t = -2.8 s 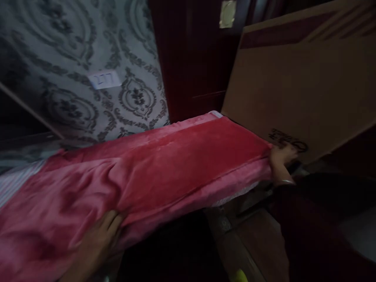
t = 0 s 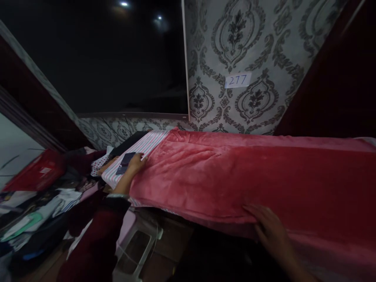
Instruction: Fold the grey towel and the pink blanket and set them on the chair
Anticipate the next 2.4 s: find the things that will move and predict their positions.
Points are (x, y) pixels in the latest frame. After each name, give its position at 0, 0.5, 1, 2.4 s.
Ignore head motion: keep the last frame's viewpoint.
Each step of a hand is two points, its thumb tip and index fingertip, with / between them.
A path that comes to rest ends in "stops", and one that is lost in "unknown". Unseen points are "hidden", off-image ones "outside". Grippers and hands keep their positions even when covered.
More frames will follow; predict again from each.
pink fleece blanket: (250, 180) (259, 182) (260, 180) (244, 182)
left hand: (147, 158)/(145, 155) (172, 144)/(174, 143) unknown

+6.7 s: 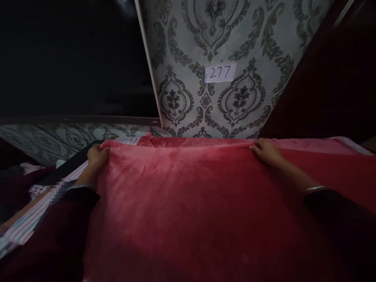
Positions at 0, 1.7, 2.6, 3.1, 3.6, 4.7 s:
pink fleece blanket: (247, 196) (252, 211) (251, 211) (246, 209) (224, 204) (231, 189)
right hand: (249, 146)/(251, 149) (245, 268)/(230, 236) (247, 250)/(227, 233) (240, 255)/(224, 245) (306, 254)/(289, 228) (368, 259)/(356, 238)

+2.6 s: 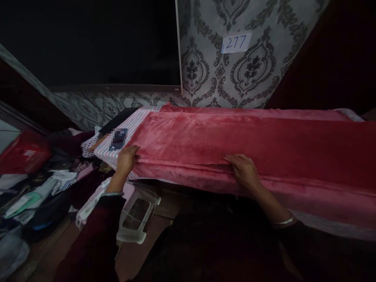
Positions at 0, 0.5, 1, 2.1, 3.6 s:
pink fleece blanket: (238, 143) (236, 143) (222, 142) (228, 133) (239, 128)
right hand: (232, 162)/(221, 158) (227, 167)/(218, 164) (267, 165)/(261, 155) (306, 170)/(305, 162) outside

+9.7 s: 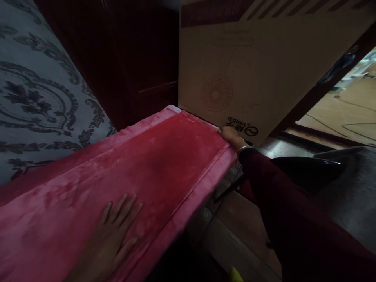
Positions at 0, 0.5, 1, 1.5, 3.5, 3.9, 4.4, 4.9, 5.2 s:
pink fleece blanket: (85, 211) (84, 211) (85, 213) (80, 218) (89, 250) (67, 276) (65, 273) outside outside
left hand: (135, 232)/(141, 204) (136, 230)/(142, 205) (137, 225)/(143, 201) (148, 236)/(154, 209) outside outside outside outside outside
right hand: (216, 130)/(220, 132) (223, 130)/(222, 130) (223, 149)/(215, 141) (226, 148)/(219, 144) (179, 188)/(175, 170) outside outside outside outside

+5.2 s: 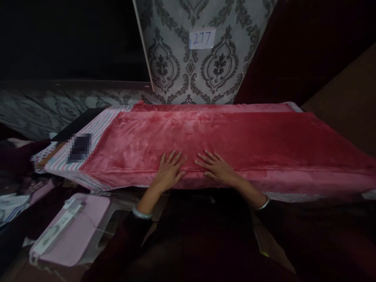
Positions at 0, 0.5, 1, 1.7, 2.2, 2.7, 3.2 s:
pink fleece blanket: (203, 141) (203, 141) (205, 143) (200, 146) (195, 145) (193, 145) (206, 144)
left hand: (184, 172)/(187, 159) (216, 169)/(219, 153) (217, 180)/(222, 168) (184, 175)/(184, 162) (139, 165)/(129, 158) (88, 176)/(88, 181) (89, 164)/(87, 167)
right hand: (200, 175)/(193, 163) (236, 153)/(232, 143) (241, 160)/(232, 153) (224, 172)/(218, 159) unknown

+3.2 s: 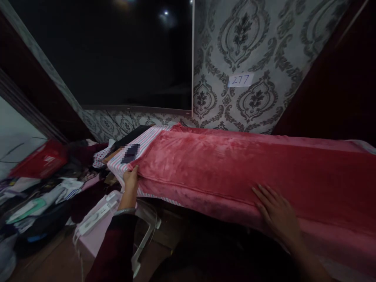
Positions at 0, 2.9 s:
pink fleece blanket: (241, 168) (283, 162)
left hand: (139, 165)/(136, 168) (243, 181)/(249, 179)

